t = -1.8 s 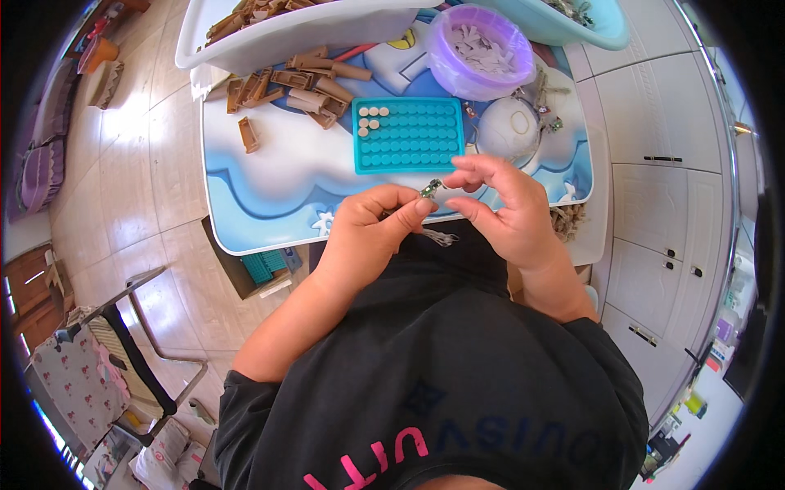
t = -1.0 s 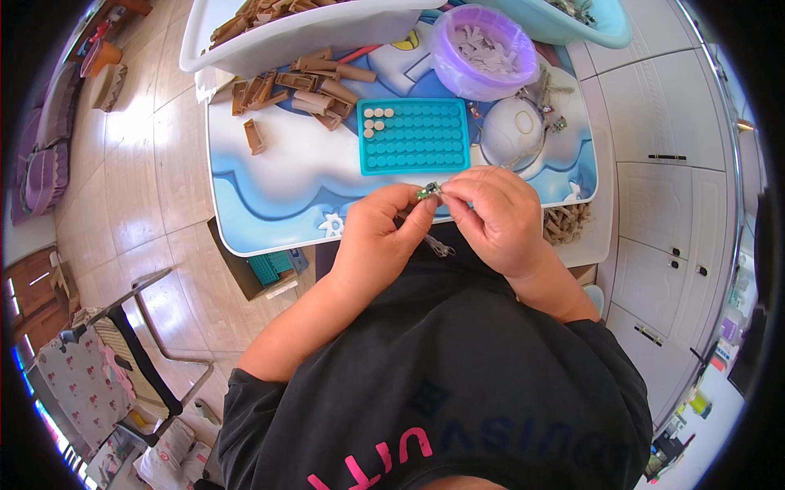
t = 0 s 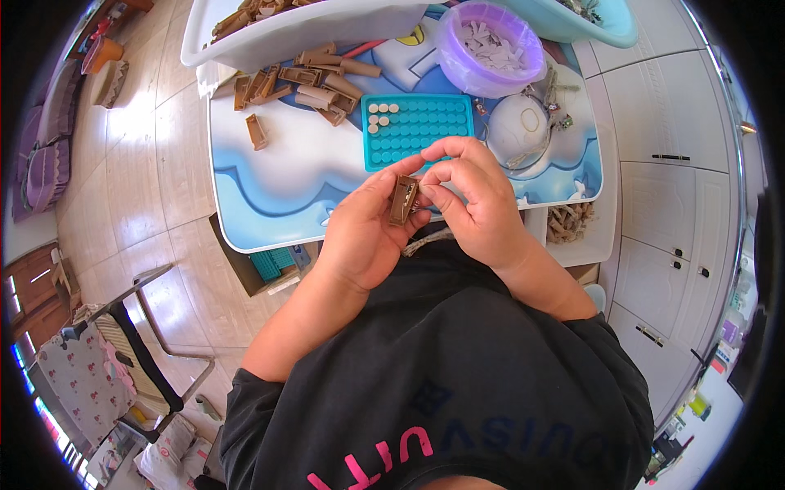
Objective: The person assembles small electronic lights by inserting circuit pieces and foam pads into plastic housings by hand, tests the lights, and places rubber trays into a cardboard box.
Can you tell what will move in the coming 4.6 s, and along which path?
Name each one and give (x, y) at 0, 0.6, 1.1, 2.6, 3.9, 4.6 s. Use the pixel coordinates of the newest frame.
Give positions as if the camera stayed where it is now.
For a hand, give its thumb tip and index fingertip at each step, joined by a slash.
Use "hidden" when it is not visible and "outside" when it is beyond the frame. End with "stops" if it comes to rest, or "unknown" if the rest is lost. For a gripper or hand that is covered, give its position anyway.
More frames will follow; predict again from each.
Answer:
small circuit board with LED wire bundle: (418, 203) (444, 192) (435, 200) (427, 212) (409, 185) (409, 208)
brown plastic housing half: (402, 200) (281, 167) (266, 167) stops
brown plastic housing half: hidden hidden (265, 92) (285, 132) stops
brown plastic housing half: hidden hidden hidden (392, 191) (426, 222) (398, 205)
left hand: (383, 169)/(418, 161) (271, 142)/(266, 122) (264, 102)/(254, 95) (390, 208)/(387, 194) (398, 196)/(418, 181) (390, 191)/(394, 170)
right hand: (430, 188)/(440, 183) (453, 182)/(460, 183) (446, 190)/(451, 189) (434, 202)/(435, 200) (422, 174)/(427, 170) (417, 195)/(418, 195)

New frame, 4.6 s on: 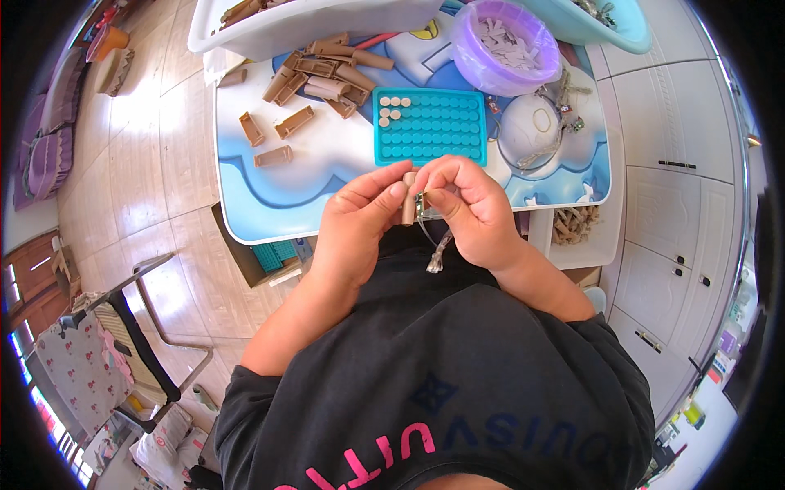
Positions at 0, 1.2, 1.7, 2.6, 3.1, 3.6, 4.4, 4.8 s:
small circuit board with LED wire bundle: (421, 203) (420, 196) (416, 197) (405, 188) (399, 180) (400, 180) (383, 167) (383, 164)
brown plastic housing half: (408, 200) (420, 208) (414, 206) (403, 198) (399, 190) (399, 187) (383, 177) (382, 170)
silver button battery: (406, 102) (406, 102) (406, 102) (406, 102) (406, 102) (406, 102) (405, 101) (375, 152)
left hand: (400, 185)/(405, 164) (412, 209)/(423, 171) (402, 193)/(415, 171) (390, 175)/(404, 164) (385, 171)/(392, 158) (384, 169)/(393, 158) (365, 158)/(377, 146) (368, 154)/(376, 143)
right hand: (429, 191)/(430, 191) (436, 186)/(445, 183) (427, 204)/(433, 184) (415, 209)/(431, 182) (410, 228)/(424, 218) (402, 230)/(407, 211) (416, 107)/(416, 99) (392, 160)/(397, 148)

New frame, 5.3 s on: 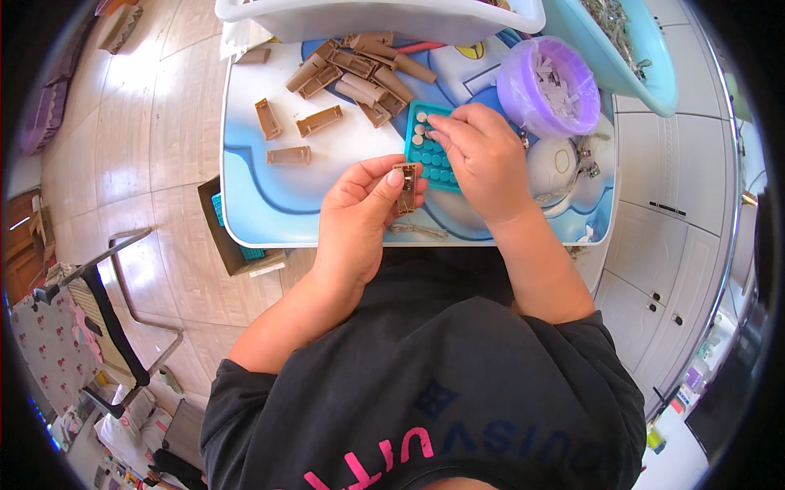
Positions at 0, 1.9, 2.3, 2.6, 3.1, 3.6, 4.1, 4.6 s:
brown plastic housing half: (319, 121) (319, 121) (319, 121) (319, 121) (329, 98) (455, 198) (469, 223) (444, 275)
brown plastic housing half: (406, 189) (402, 190) (399, 193) (395, 194) (388, 199) (423, 205) (439, 221) (430, 200)
silver button battery: (417, 140) (404, 168) hidden hidden hidden hidden hidden hidden
left hand: (394, 169)/(403, 159) (395, 169)/(400, 158) (396, 172)/(400, 162) (387, 170)/(396, 163) (378, 175)/(393, 168) (417, 180)/(425, 174) (436, 193)/(445, 190) (420, 176)/(429, 165)
right hand: (441, 139)/(438, 125) (412, 180)/(414, 171) (413, 181)/(419, 174) (379, 136)/(378, 121) (358, 112)/(334, 93) (463, 217)/(459, 176) (465, 254)/(474, 194) (440, 319)/(447, 246)

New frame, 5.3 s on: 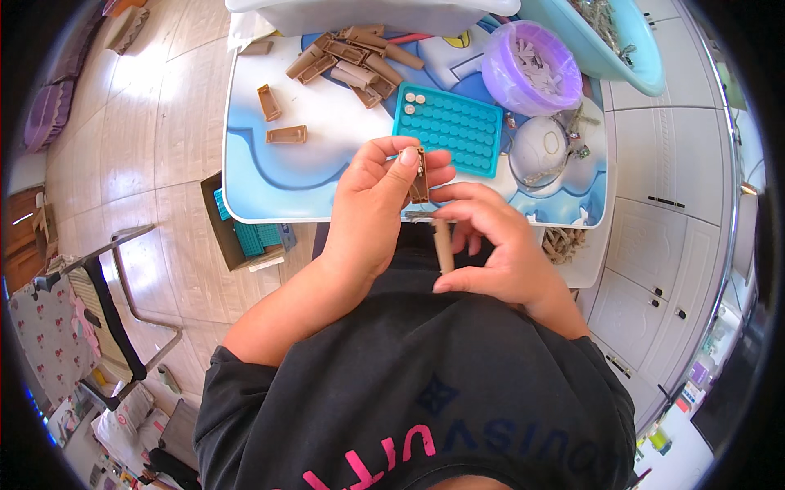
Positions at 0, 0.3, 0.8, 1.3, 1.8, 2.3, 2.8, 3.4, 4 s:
brown plastic housing half: (443, 246) (454, 198) (442, 201) (447, 197) (466, 191) (448, 184) (430, 177) (430, 199) (431, 196)
brown plastic housing half: (418, 176) (436, 197) (428, 199) (437, 197) (466, 198) (450, 189) (430, 179) (428, 201) (430, 199)
small clear plastic tab: hidden hidden hidden hidden hidden hidden hidden (551, 57) (538, 100)
left hand: (408, 149)/(421, 143) (428, 163)/(443, 157) (415, 156)/(445, 164) (449, 210)/(427, 142) (451, 209)/(444, 188) (447, 188)/(447, 179) (415, 164)/(442, 159) (419, 172)/(442, 171) (420, 168)/(441, 166)
right hand: (439, 289)/(444, 213) (435, 236)/(463, 171) (432, 233)/(455, 182) (449, 220)/(460, 172) (482, 199)/(479, 175) (470, 179)/(463, 166) (547, 75)/(548, 75) (557, 64)/(552, 59) (539, 104)/(545, 99)

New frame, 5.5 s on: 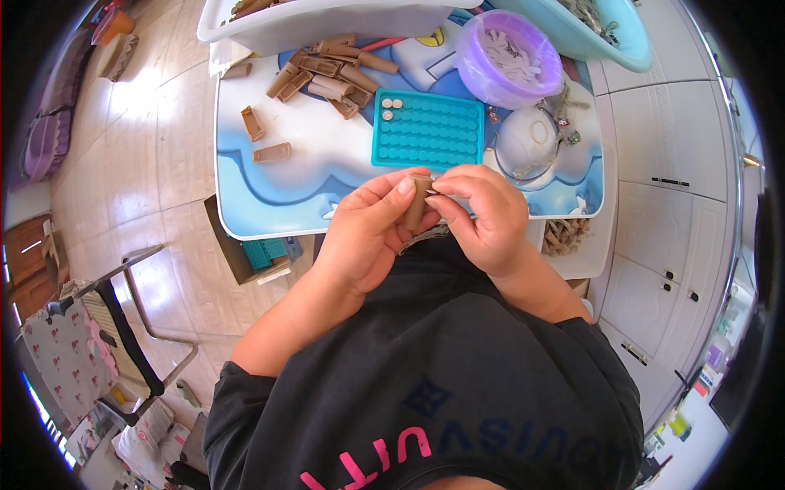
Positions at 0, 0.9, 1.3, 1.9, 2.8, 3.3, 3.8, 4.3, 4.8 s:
brown plastic housing half: (417, 202) (435, 228) (644, 225) (603, 222) hidden hidden hidden hidden hidden
brown plastic housing half: (416, 205) (435, 232) (644, 226) (603, 224) hidden hidden hidden hidden hidden
brown plastic housing half: hidden hidden hidden (316, 85) (369, 157) (399, 181) (430, 206) (409, 212) (389, 219)
small circuit board with LED wire bundle: hidden hidden hidden hidden (548, 172) (492, 232) (438, 197) (445, 200) (453, 199)
left hand: (404, 177)/(425, 172) (422, 195)/(433, 186) (316, 93)/(340, 71) (307, 95)/(304, 86) (380, 164)/(360, 145) (442, 184)/(461, 181) (425, 183)/(445, 190) (437, 205)/(441, 207) (402, 173)/(414, 164)
right hand: (438, 194)/(447, 189) (448, 241)/(446, 200) (667, 215)/(642, 215) (615, 223)/(610, 229) (539, 173)/(545, 165) (503, 202)/(511, 202) (455, 219)/(463, 208) (459, 204)/(469, 200) (464, 199)/(471, 196)

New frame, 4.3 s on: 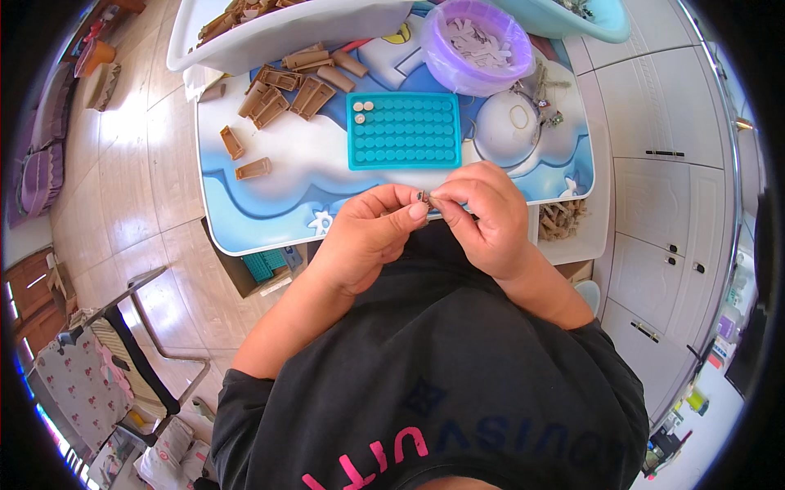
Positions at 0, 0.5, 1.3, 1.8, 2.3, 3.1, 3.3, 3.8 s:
brown plastic housing half: (390, 213) (371, 221) (360, 203) (352, 191) (381, 189) (410, 213) (412, 210) (402, 210)
small circuit board with LED wire bundle: (424, 197) (432, 195) (415, 195) (422, 227) (398, 242) (411, 198) (412, 197) (401, 200)
left hand: (416, 202)/(422, 205) (378, 174)/(392, 164) (414, 212)/(401, 200) (341, 159)/(365, 138) (366, 163)/(391, 152) (399, 199)/(419, 175) (398, 195)/(420, 175) (390, 190)/(409, 180)
right hand: (440, 199)/(448, 194) (444, 194)/(451, 191) (433, 200)/(442, 199) (427, 217)/(436, 209) (407, 236)/(410, 232) (423, 192)/(428, 186) (426, 189)/(429, 185) (417, 196)/(423, 178)

